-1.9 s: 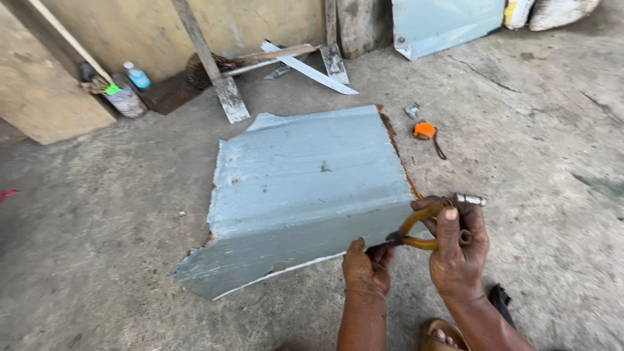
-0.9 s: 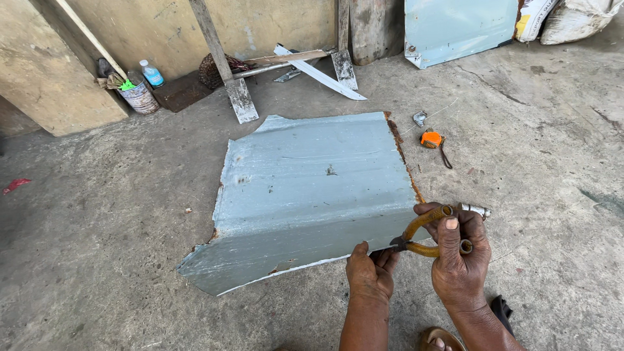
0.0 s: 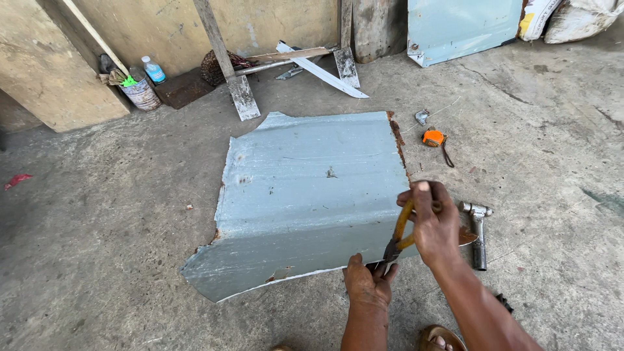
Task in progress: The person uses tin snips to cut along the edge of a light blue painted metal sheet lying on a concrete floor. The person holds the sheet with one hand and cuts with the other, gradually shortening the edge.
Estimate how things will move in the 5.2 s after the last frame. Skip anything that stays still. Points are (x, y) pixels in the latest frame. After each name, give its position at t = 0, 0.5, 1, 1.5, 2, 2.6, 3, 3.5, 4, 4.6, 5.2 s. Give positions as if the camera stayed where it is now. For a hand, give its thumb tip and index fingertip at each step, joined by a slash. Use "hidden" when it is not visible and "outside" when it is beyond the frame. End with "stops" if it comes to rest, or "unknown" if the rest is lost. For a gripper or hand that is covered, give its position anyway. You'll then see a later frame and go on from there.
yellow-handled snips: (402, 234) (434, 230) (426, 235) (422, 236) (423, 237) (419, 241) (410, 233) (432, 234) (422, 231) (411, 235) (409, 236)
left hand: (356, 257)/(360, 258) (362, 253)/(362, 252) (362, 254)/(367, 250) (363, 254)/(368, 252) (362, 249)/(370, 253) (363, 252)/(372, 257) (359, 256)/(361, 259) (346, 251)/(341, 249) (362, 248)/(358, 246) stops
right hand: (421, 185)/(410, 189) (474, 195)/(477, 205) (458, 207)/(451, 213) (453, 207)/(447, 215) (454, 208)/(444, 216) (445, 202)/(431, 207) (427, 180)/(417, 187) (476, 193)/(478, 205) (465, 196)/(453, 208) (445, 206)/(434, 214) (447, 209)/(434, 216)

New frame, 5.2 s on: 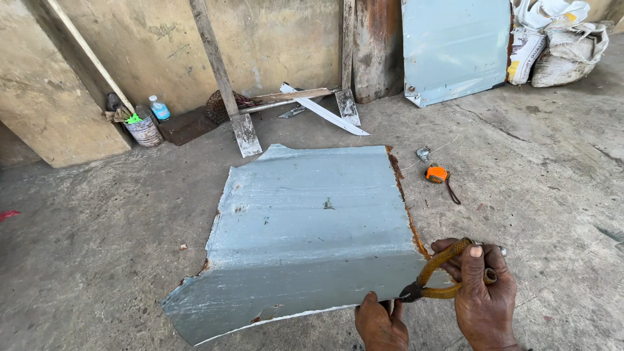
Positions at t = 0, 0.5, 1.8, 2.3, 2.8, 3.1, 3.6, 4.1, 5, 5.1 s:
yellow-handled snips: (432, 279) (438, 282) (435, 286) (435, 278) (447, 276) (448, 275) (445, 278) (444, 281) (423, 267) (427, 268)
left hand: (370, 294)/(366, 293) (372, 284)/(370, 290) (376, 297)/(366, 298) (369, 295)/(358, 298) (367, 293)/(360, 298) (368, 290)/(361, 296) (366, 290)/(362, 294) (366, 291)/(366, 294) (361, 297)/(356, 302) (361, 290)/(355, 296)
right hand: (474, 248)/(459, 256) (483, 250)/(463, 256) (473, 243)/(456, 252) (472, 227)/(460, 237) (494, 237)/(480, 249) (487, 241)/(474, 251) (481, 242)/(470, 253) (479, 252)/(468, 259) (439, 201)/(429, 214) (455, 206)/(442, 213)

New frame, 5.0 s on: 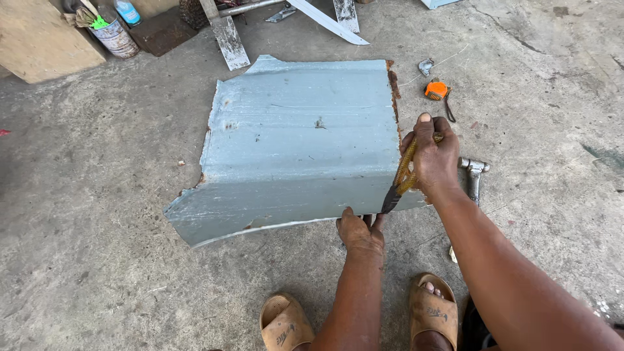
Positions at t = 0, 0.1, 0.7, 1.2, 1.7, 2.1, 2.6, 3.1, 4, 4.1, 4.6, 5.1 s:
yellow-handled snips: (403, 178) (406, 180) (436, 179) (430, 182) (420, 185) (410, 190) (441, 175) (441, 182) (428, 187) (427, 187) (425, 188) (422, 188)
left hand: (347, 206)/(342, 210) (346, 200)/(342, 205) (343, 203)/(350, 197) (344, 198)/(349, 199) (342, 204)/(351, 199) (362, 209)/(348, 210) (363, 201)/(354, 198) (361, 204)/(352, 205) stops
right hand: (426, 115)/(416, 129) (441, 120)/(428, 128) (492, 134)/(483, 150) (476, 140)/(465, 152) (459, 152)/(453, 167) (438, 141)/(424, 150) (492, 123)/(491, 126) (493, 134)/(482, 151) (469, 153)/(460, 167) (467, 154)/(457, 166) (464, 156)/(456, 168) (458, 153)/(452, 166)

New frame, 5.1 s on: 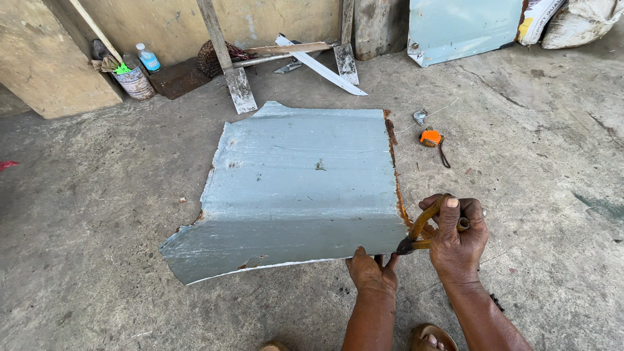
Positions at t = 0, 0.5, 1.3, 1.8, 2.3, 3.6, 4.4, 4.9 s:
yellow-handled snips: (420, 232) (421, 233) (411, 230) (454, 217) (442, 225) (428, 235) (448, 226) (439, 234)
left hand: (359, 249)/(351, 246) (360, 249)/(356, 245) (361, 257)/(351, 256) (356, 249)/(350, 247) (363, 246)/(366, 241) (362, 250)/(366, 244) (372, 257)/(364, 258) (379, 256)/(368, 253)
right hand: (452, 199)/(448, 212) (451, 206)/(451, 207) (425, 169)/(416, 191) (500, 175)/(500, 188) (482, 190)/(470, 201) (463, 204)/(460, 208) (486, 180)/(476, 185) (469, 191)/(460, 194)

